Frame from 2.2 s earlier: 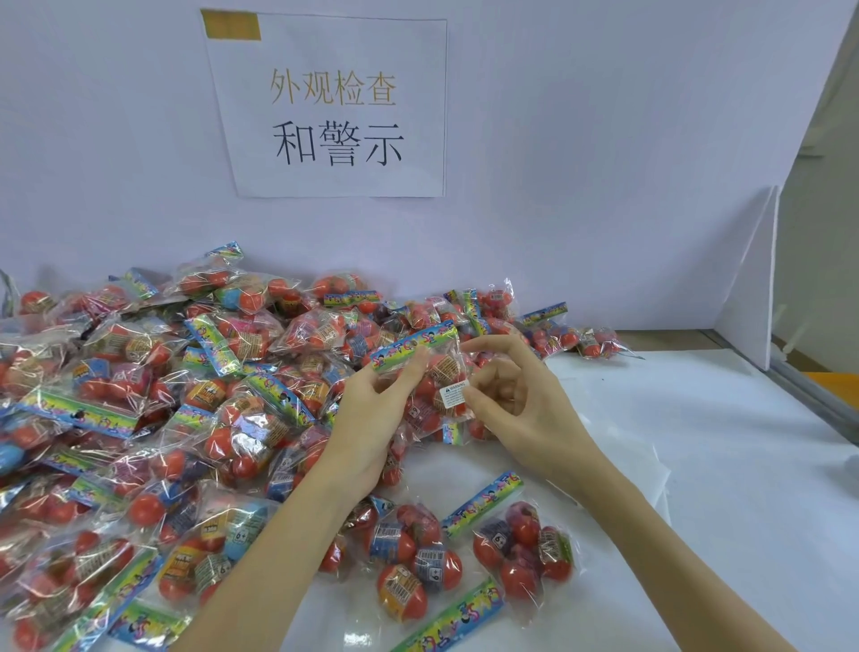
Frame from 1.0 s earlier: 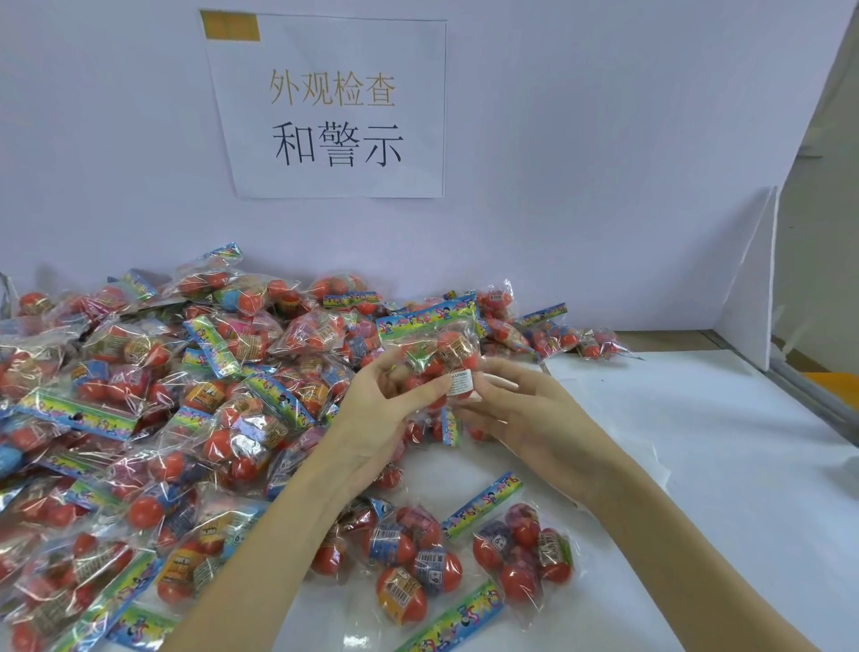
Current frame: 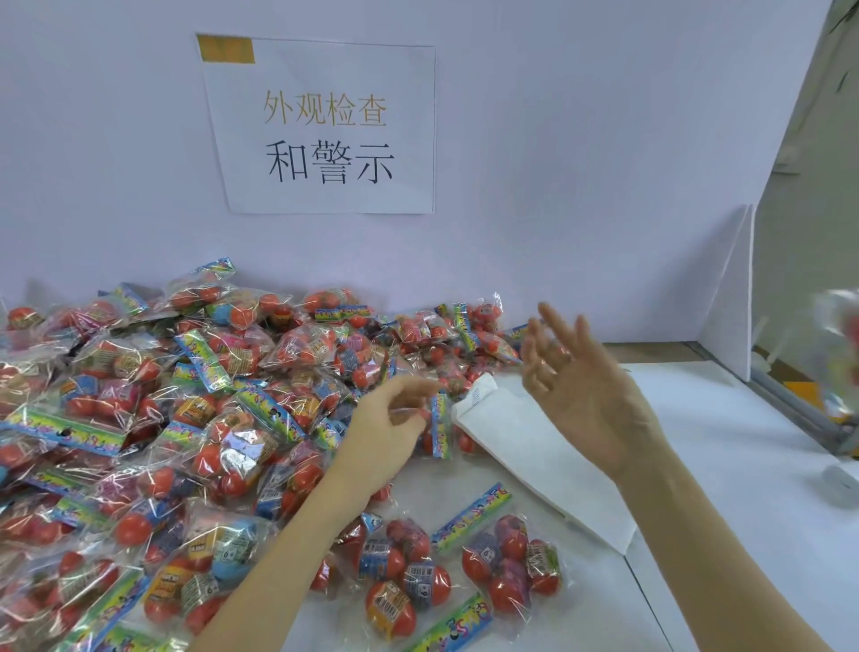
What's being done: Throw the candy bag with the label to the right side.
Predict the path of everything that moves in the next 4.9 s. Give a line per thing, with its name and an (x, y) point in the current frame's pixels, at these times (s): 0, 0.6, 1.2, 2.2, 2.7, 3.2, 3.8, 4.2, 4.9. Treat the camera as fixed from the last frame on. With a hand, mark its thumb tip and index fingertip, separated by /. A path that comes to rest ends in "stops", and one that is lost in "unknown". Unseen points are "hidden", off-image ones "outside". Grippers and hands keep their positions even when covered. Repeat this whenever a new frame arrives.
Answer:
candy bag with red eggs and a light blue egg: (454, 430) (449, 428) (435, 410) (453, 414) (419, 405) (452, 358) (469, 430) (458, 410) (456, 424)
left hand: (418, 416)/(440, 390) (418, 408)/(429, 407) (427, 371)/(421, 362) (423, 366)/(424, 386) (380, 350)/(380, 384) (419, 378)/(419, 374) (441, 370)/(450, 369) (442, 380)/(443, 369) (426, 368)/(433, 390)
right hand: (570, 317)/(531, 307) (487, 389)/(476, 391) (449, 403)/(445, 403) (489, 361)/(470, 383) (455, 391)/(448, 377) (499, 362)/(488, 363) (514, 387)/(484, 386) (490, 369)/(481, 377) (484, 372)/(472, 393)

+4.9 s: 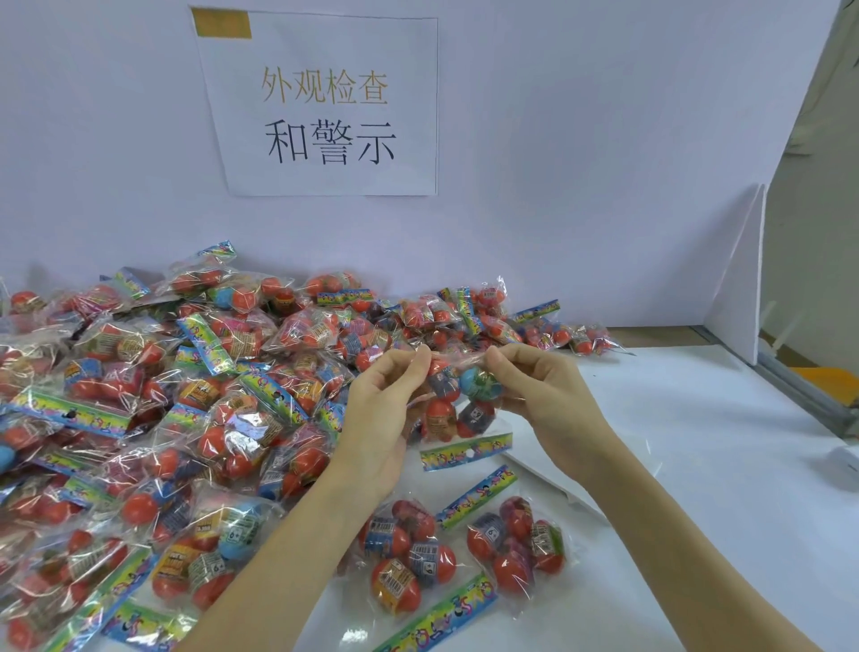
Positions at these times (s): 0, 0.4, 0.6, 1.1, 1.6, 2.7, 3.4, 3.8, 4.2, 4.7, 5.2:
candy bag with red eggs and a light blue egg: (460, 403) (472, 419) (468, 406) (471, 408) (492, 396) (510, 382) (523, 372) (509, 372) (506, 366) (481, 376) (447, 348)
left hand: (429, 350)/(437, 372) (446, 364)/(457, 363) (439, 366)/(445, 370) (435, 359)/(443, 368) (448, 372)/(455, 366) (469, 384)/(469, 414) (476, 399)/(473, 404) (472, 387)/(461, 398) (463, 372)/(453, 389) (457, 366)/(460, 370) (429, 355)/(431, 348)
right hand: (488, 354)/(476, 375) (483, 351)/(474, 379) (483, 354)/(460, 362) (471, 366)/(468, 392) (497, 345)/(493, 355) (511, 339)/(496, 357) (528, 329)/(508, 353) (527, 329)/(511, 349) (528, 327)/(510, 341) (515, 320)/(486, 365) (482, 356)/(464, 370)

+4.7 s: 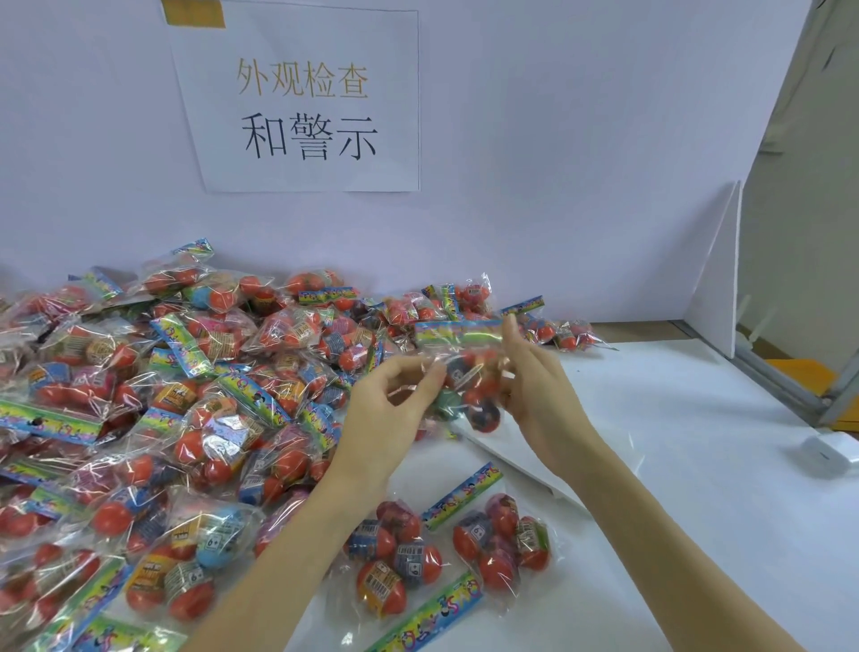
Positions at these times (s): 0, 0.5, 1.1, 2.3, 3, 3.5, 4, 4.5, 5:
candy bag with red eggs and a light blue egg: (466, 374) (431, 346) (424, 347) (381, 334) (426, 371) (413, 368) (412, 370) (389, 363) (405, 336)
folded white label sheet: (540, 448) (540, 448) (540, 448) (540, 448) (544, 474) (514, 468) stops
small white warning sticker: hidden hidden hidden hidden hidden hidden (441, 387) (497, 341) (454, 366)
left hand: (441, 364)/(444, 368) (413, 353)/(415, 346) (424, 367)/(427, 345) (389, 358)/(423, 344) (466, 423)/(451, 407) (427, 385)/(436, 396) (426, 385)/(438, 396) (433, 382)/(432, 380) (419, 376)/(425, 326)
right hand: (498, 317)/(470, 362) (467, 354)/(449, 368) (464, 350)/(462, 344) (499, 367)/(488, 337) (487, 373)/(492, 372) (467, 384)/(454, 363) (464, 382)/(443, 372) (492, 348)/(487, 342) (463, 360)/(453, 329)

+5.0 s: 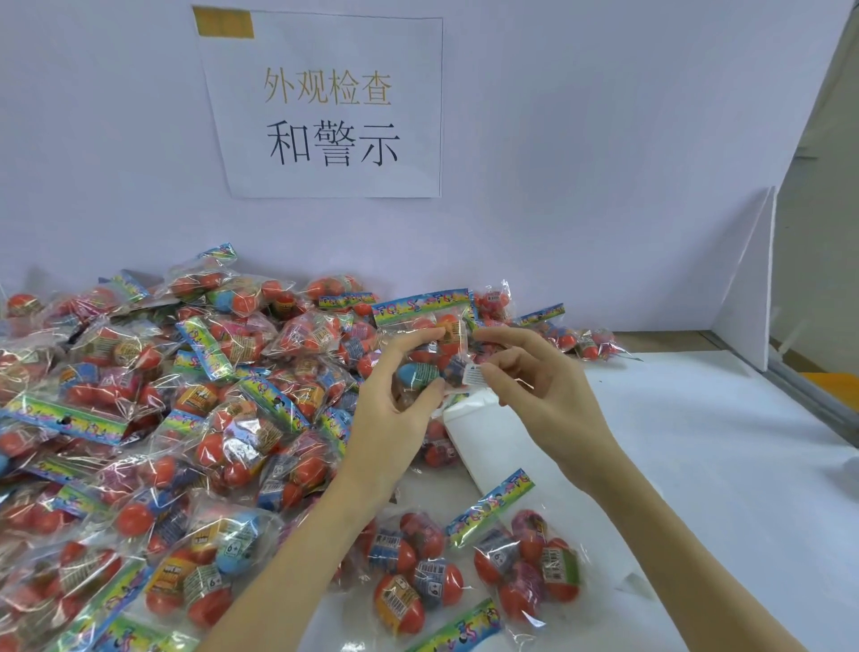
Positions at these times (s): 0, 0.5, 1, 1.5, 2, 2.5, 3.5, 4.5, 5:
candy bag with red eggs and a light blue egg: (425, 343) (440, 352) (439, 356) (432, 347) (437, 389) (435, 385) (853, 334) (824, 436) (824, 436)
candy bag with red and pink eggs: (519, 547) (519, 547) (519, 547) (519, 547) (519, 547) (519, 547) (519, 547) (450, 392) (451, 404)
left hand: (439, 384)/(446, 333) (449, 393)/(463, 344) (464, 382)/(459, 356) (460, 380)/(392, 303) (434, 354)/(424, 367) (398, 336)/(414, 359) (508, 431)/(503, 423) (434, 358)/(440, 345) (420, 356)/(432, 370)
right hand: (484, 368)/(475, 337) (477, 378)/(481, 338) (473, 381)/(477, 344) (475, 365)/(461, 383) (481, 362)/(469, 393) (502, 344)/(466, 379) (590, 317)/(560, 302) (475, 393)/(466, 392) (500, 352)/(472, 385)

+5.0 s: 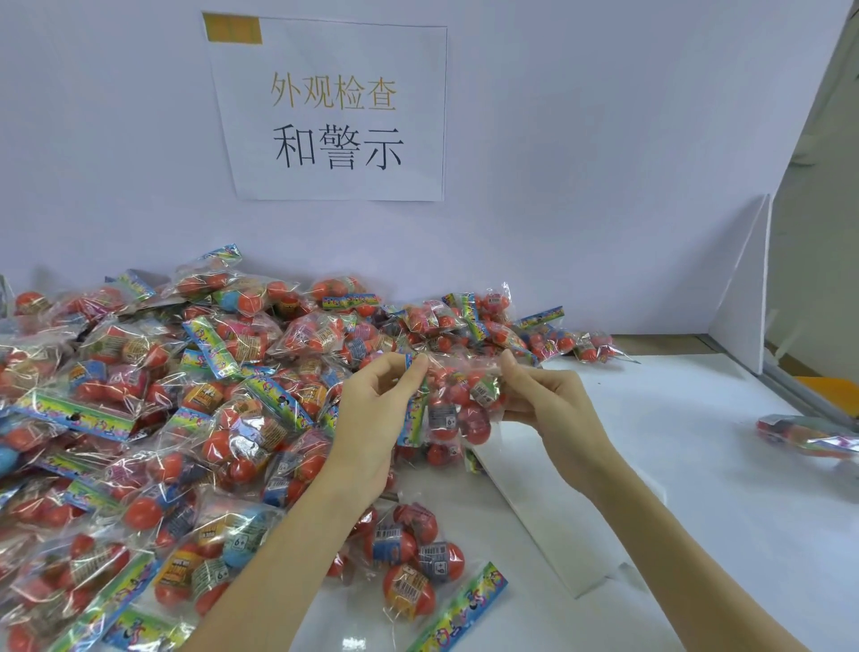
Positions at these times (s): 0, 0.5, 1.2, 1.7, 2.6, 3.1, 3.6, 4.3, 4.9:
candy bag with red and pink eggs: (454, 403) (467, 400) (464, 356) (441, 368) (453, 387) (427, 366) (465, 411) (464, 378) (449, 364)
left hand: (423, 357)/(434, 371) (437, 363)/(440, 369) (474, 399)/(434, 339) (441, 356)/(431, 346) (420, 353)/(421, 353) (383, 342)/(391, 348) (461, 374)/(469, 376) (438, 355)/(465, 341) (432, 360)/(441, 360)
right hand: (501, 354)/(473, 385) (512, 347)/(514, 416) (512, 356)/(501, 382) (485, 363)/(484, 391) (501, 357)/(479, 371) (472, 385)/(464, 368) (493, 381)/(481, 385) (518, 337)/(485, 373) (483, 368)/(469, 363)

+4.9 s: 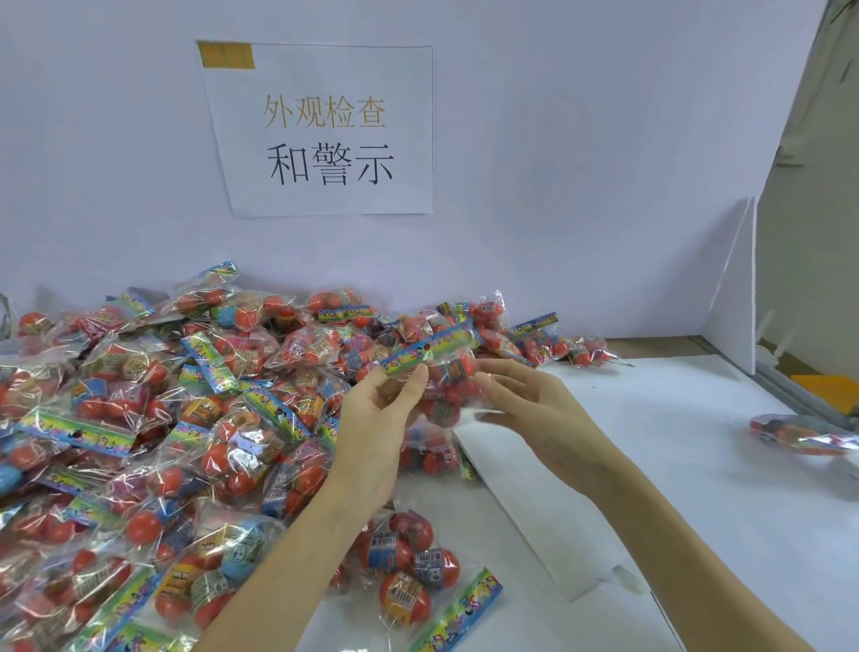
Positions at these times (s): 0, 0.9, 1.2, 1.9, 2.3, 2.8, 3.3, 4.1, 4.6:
candy bag with red and pink eggs: (440, 372) (428, 364) (396, 361) (432, 360) (425, 373) (405, 366) (395, 372) (444, 401) (469, 411)
folded white label sheet: (553, 497) (553, 497) (553, 497) (553, 497) (553, 497) (549, 495) (548, 511) (549, 529) (561, 533)
left hand: (424, 369)/(433, 369) (391, 360)/(400, 374) (367, 350)/(373, 370) (432, 363)/(399, 324) (421, 342)/(422, 357) (413, 365)/(405, 356) (403, 384)/(431, 377) (514, 490)/(471, 396) (499, 470)/(482, 449)
right hand: (474, 375)/(461, 371) (453, 420)/(451, 450) (447, 400)/(429, 425) (456, 407)/(462, 421) (468, 405)/(468, 399) (484, 430)/(492, 377) (504, 403)/(499, 394) (522, 420)/(497, 393) (507, 421)/(508, 419)

